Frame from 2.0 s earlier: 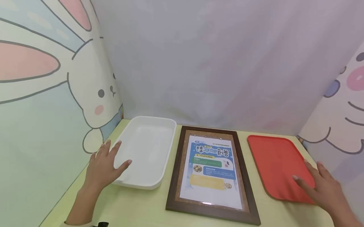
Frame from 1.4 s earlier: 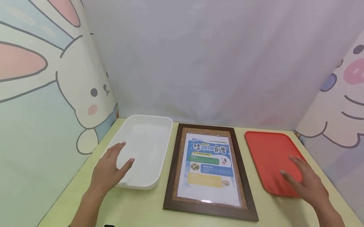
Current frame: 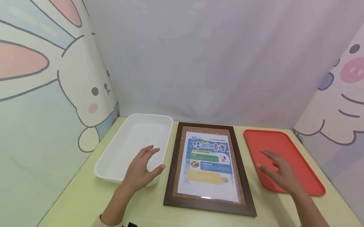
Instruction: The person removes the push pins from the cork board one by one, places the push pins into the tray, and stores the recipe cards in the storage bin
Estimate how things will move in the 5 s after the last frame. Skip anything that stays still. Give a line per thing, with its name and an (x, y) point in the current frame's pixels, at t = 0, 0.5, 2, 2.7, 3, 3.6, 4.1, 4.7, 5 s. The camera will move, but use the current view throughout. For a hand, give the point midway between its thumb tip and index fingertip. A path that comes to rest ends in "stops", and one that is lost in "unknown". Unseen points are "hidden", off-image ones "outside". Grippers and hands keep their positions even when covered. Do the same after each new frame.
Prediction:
left hand: (160, 160) (171, 162) (199, 172) (202, 172) (202, 170) (201, 173) stops
right hand: (261, 160) (252, 158) (225, 146) (217, 140) (213, 138) (209, 135) (206, 133) stops

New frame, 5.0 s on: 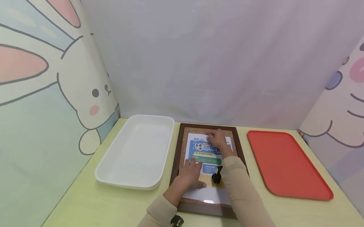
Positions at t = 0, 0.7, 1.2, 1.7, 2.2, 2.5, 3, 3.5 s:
left hand: (204, 176) (204, 177) (203, 177) (195, 167) (190, 162) (190, 162) (189, 165) (189, 166)

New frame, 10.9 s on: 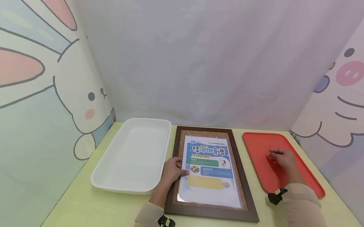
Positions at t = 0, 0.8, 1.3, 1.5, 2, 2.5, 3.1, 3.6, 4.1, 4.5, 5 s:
right hand: (274, 154) (255, 143) (240, 140) (236, 140) (229, 138) (224, 136) (220, 138) stops

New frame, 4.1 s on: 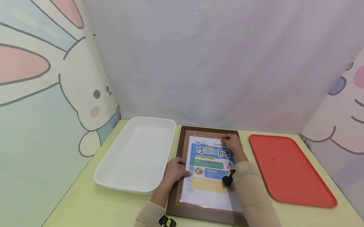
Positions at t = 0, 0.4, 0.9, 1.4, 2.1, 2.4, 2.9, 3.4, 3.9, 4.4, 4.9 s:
small push pin: (222, 138) (222, 138) (222, 138) (223, 138) (222, 138) (221, 139) (221, 139) (221, 139) (222, 139) (227, 140) (231, 142)
right hand: (224, 140) (224, 140) (225, 140) (225, 140) (225, 140) (225, 141) (224, 141) (225, 141) (225, 141) (229, 140) (233, 143)

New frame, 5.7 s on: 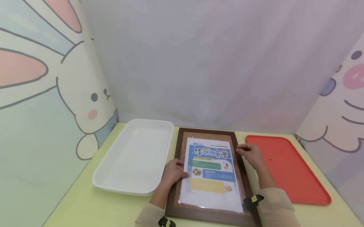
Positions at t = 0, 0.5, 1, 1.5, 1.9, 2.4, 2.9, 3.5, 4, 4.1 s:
small push pin: (237, 149) (245, 150) (253, 152) (259, 153) (264, 156) (266, 158) (268, 161) stops
right hand: (240, 149) (247, 150) (256, 152) (262, 154) (267, 155) (269, 159) (272, 161) (276, 159) stops

